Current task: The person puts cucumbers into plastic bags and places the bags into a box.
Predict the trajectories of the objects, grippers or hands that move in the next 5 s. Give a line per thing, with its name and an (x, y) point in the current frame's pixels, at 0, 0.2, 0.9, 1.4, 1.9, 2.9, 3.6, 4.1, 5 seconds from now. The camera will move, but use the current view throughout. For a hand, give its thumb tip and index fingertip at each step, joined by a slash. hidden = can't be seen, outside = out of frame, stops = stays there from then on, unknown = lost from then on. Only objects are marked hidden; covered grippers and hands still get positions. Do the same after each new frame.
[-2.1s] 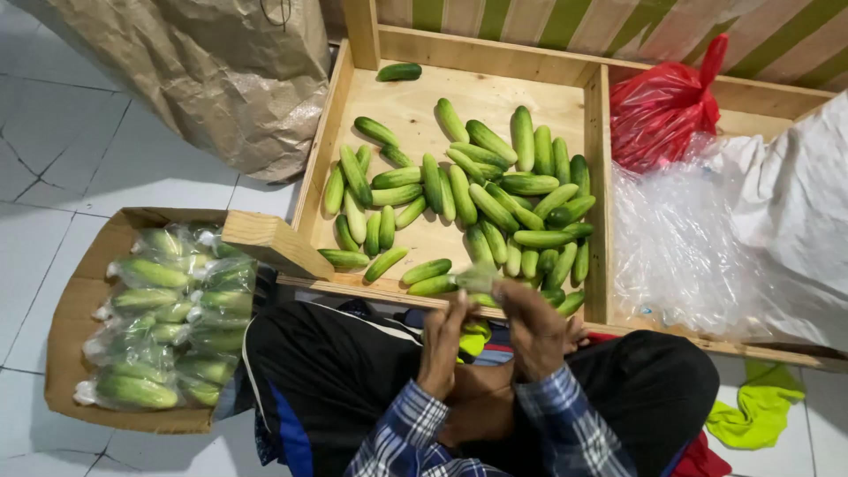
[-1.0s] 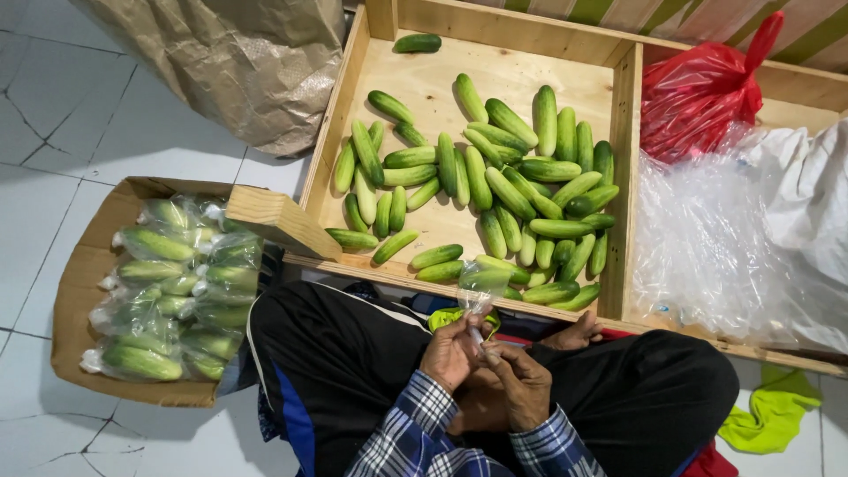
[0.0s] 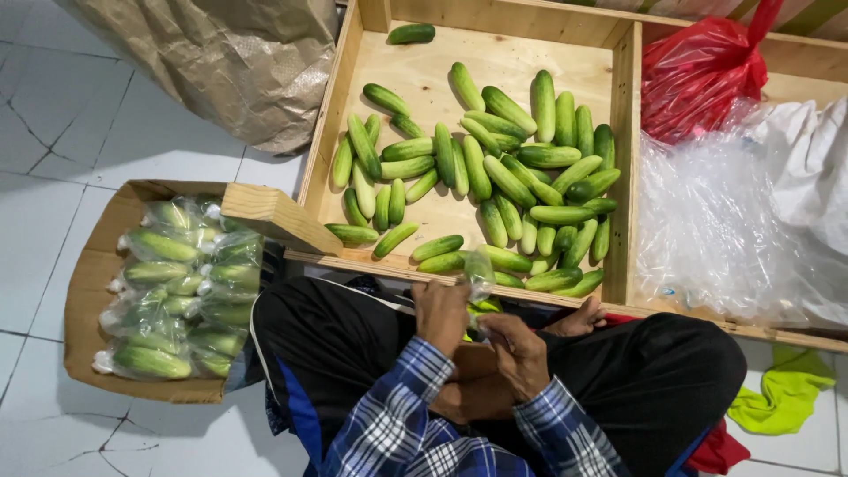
cucumber in a knotted clear bag: (478, 276) (479, 273) (447, 277) (458, 268) (454, 270) (458, 281) (458, 277) (426, 269) (141, 300)
left hand: (460, 303)/(471, 299) (469, 290)/(469, 283) (436, 271)/(437, 267) (435, 278)/(438, 274) (434, 283)/(440, 270) (445, 282)/(445, 272) (434, 282)/(440, 278) (352, 288)/(365, 279) (110, 315)/(114, 320)
right hand: (490, 330)/(483, 321) (486, 294)/(475, 289) (443, 266)/(450, 260) (442, 286)/(439, 273) (447, 286)/(443, 279) (450, 281)/(448, 277) (446, 291)/(455, 253) (453, 278)/(454, 248) (166, 320)/(173, 295)

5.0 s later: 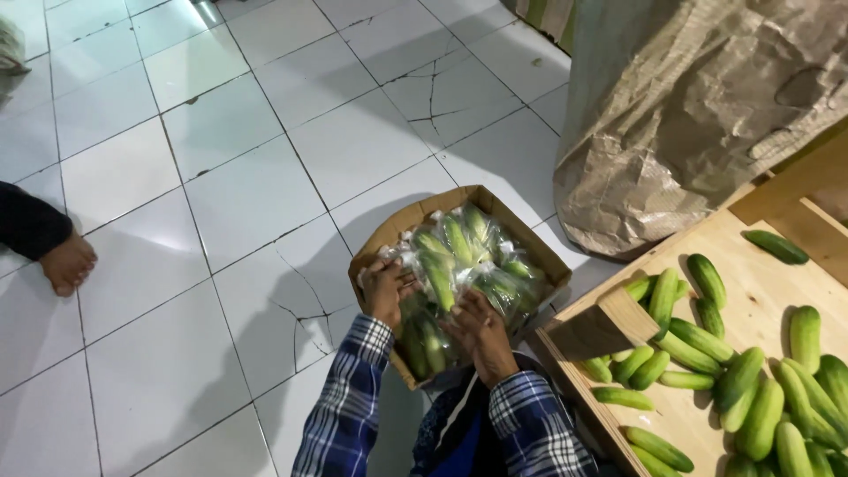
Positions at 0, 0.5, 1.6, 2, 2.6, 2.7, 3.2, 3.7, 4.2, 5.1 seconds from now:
cucumber in a knotted clear bag: (436, 272) (427, 257) (460, 242) stops
dark-tipped green cucumber: (659, 449) (659, 449) (659, 449) (659, 449) (659, 449) (659, 449) (668, 446) (679, 446) (709, 473) outside
left hand: (401, 258)/(398, 262) (392, 245)/(392, 246) (431, 316)/(437, 297) (529, 361)/(537, 353) (645, 432)/(660, 424) (646, 436)/(662, 424) (655, 453)/(677, 438) (672, 456)/(679, 431) outside/(703, 457) outside
right hand: (451, 308)/(460, 289) (451, 293)/(454, 271) (465, 305)/(456, 288) (584, 383)/(564, 349) (651, 442)/(669, 425) (647, 441)/(657, 426) (664, 451)/(679, 440) outside outside outside

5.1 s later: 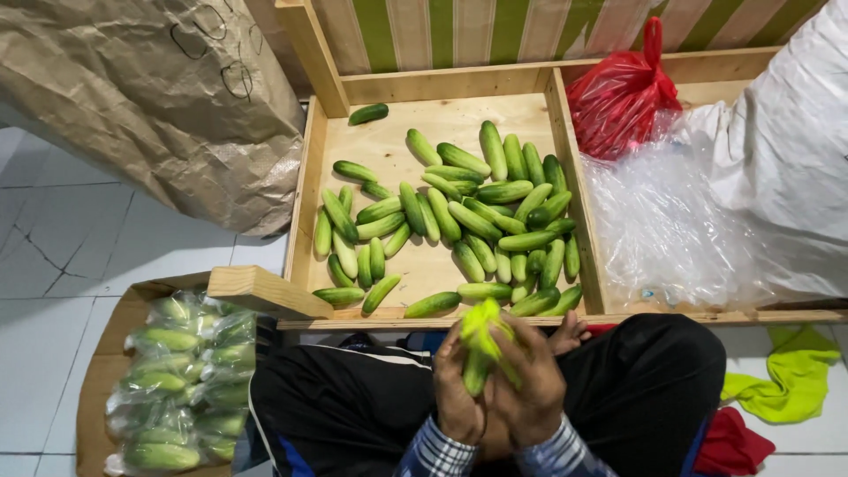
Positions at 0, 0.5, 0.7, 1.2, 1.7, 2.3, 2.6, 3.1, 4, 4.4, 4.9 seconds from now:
dark-tipped green cucumber: (477, 364) (480, 363) (474, 348) (476, 340) (475, 338) (469, 348) (479, 346) (467, 341) (477, 352) (442, 341) (469, 307)
neon yellow-green cloth: (485, 331) (495, 331) (485, 342) (484, 367) (486, 372) (493, 355) (496, 369) (484, 394) (488, 354) (484, 328) (477, 355)
left hand: (473, 336)/(482, 314) (470, 323)/(478, 300) (454, 320)/(468, 300) (457, 322)/(471, 313) (465, 318)/(468, 320) (452, 319)/(462, 310) (468, 323)/(473, 332) (447, 317)/(465, 316) (461, 323)/(476, 319) (423, 313)/(441, 310) (456, 280)/(467, 275)
right hand: (492, 364)/(495, 332) (512, 348)/(513, 330) (501, 373)/(500, 347) (490, 393)/(499, 367) (499, 398)/(505, 372) (498, 375)/(509, 353) (511, 388)/(518, 362) (499, 416)/(499, 390) (506, 372)/(506, 349) (488, 335)/(493, 317) (518, 300)/(522, 284)

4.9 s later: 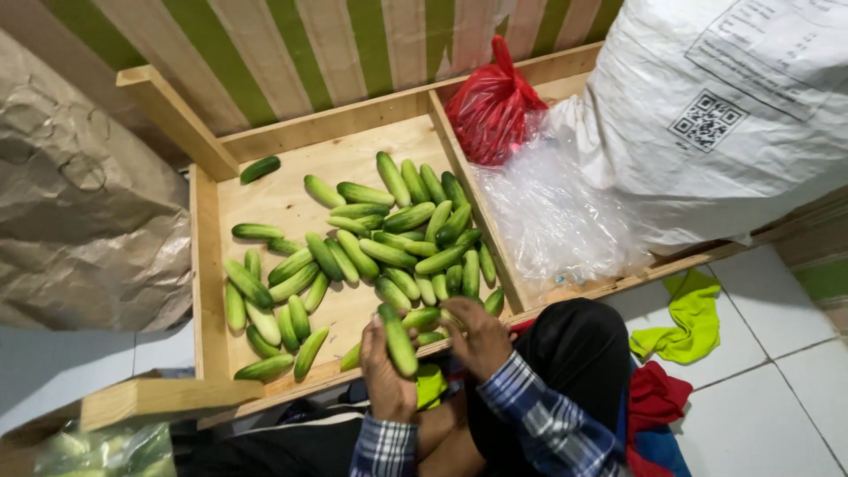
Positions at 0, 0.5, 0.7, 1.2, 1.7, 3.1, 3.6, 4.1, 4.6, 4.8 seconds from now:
dark-tipped green cucumber: (398, 341) (480, 260) (479, 259) (475, 250) (466, 263) (380, 355) (363, 396) (357, 388) (366, 390) (357, 382)
small clear plastic bag: hidden hidden (503, 273) (503, 273) (490, 267) (402, 306) (393, 340) (369, 329) (350, 347) (358, 346)
left hand: (376, 319)/(386, 310) (497, 244)/(487, 253) (496, 243)/(491, 253) (490, 244)/(484, 249) (482, 254)/(470, 252) (389, 328)/(386, 336) (361, 367)/(366, 354) (376, 360)/(366, 358) (381, 364)/(381, 352) (390, 359)/(379, 358)
right hand: (442, 320)/(443, 304) (503, 252)/(514, 245) (499, 263)/(507, 253) (499, 256)/(491, 252) (499, 253)/(491, 232) (421, 317)/(419, 297) (405, 358)/(396, 342) (406, 377)/(388, 353) (402, 351)/(384, 347) (405, 344)/(400, 339)

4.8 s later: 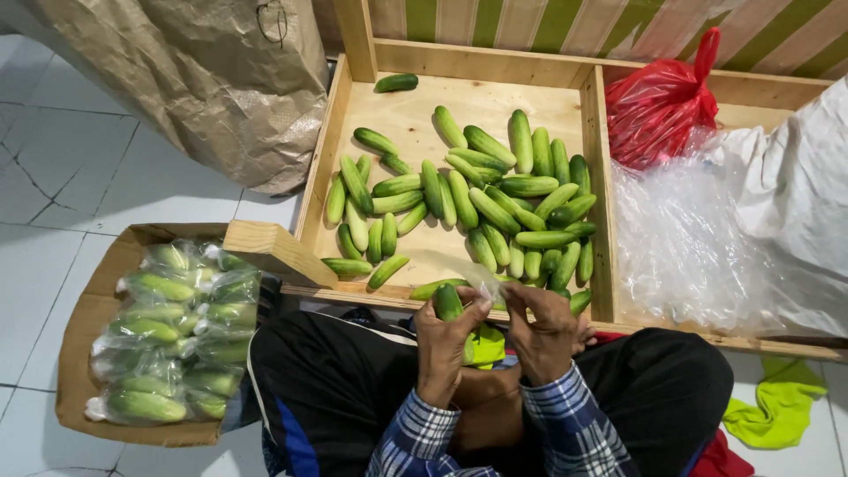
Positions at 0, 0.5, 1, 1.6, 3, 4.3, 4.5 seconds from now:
dark-tipped green cucumber: (449, 307) (441, 299) (463, 306) (465, 296) (515, 292) (513, 278) (509, 283)
small clear plastic bag: (464, 277) (463, 281) (482, 288) (438, 291) (506, 285) (516, 272) (512, 277)
left hand: (488, 301)/(477, 296) (474, 292)/(467, 292) (484, 295)/(473, 292) (478, 296)/(472, 292) (488, 277)/(493, 273) (502, 266)/(502, 259) (504, 255)/(500, 254)
right hand: (508, 294)/(510, 287) (509, 296)/(497, 284) (525, 282)/(514, 270) (456, 305)/(459, 277) (515, 305)/(522, 284) (551, 269)/(542, 267) (546, 265)/(540, 260)

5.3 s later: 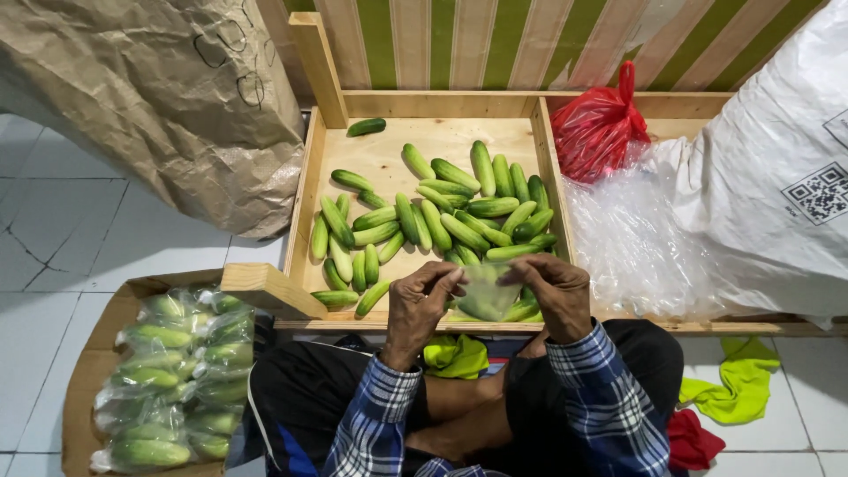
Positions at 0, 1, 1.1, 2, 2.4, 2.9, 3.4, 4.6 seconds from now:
dark-tipped green cucumber: (485, 297) (485, 287) (481, 284) (486, 312) (487, 289) (487, 302) (481, 303) (462, 318)
small clear plastic bag: (485, 290) (484, 282) (481, 279) (485, 304) (487, 281) (488, 295) (483, 294) (466, 311)
left hand: (461, 267)/(466, 275) (484, 261)/(482, 260) (480, 256)/(478, 255) (497, 275)/(494, 261) (488, 272)/(494, 265) (498, 269)/(495, 263) (491, 266)/(498, 256) (496, 288)/(493, 286)
right hand: (507, 264)/(504, 261) (496, 259)/(496, 254) (497, 258)/(496, 251) (488, 285)/(491, 269) (500, 262)/(506, 256) (499, 274)/(500, 264) (489, 281)/(500, 263) (488, 298)/(484, 274)

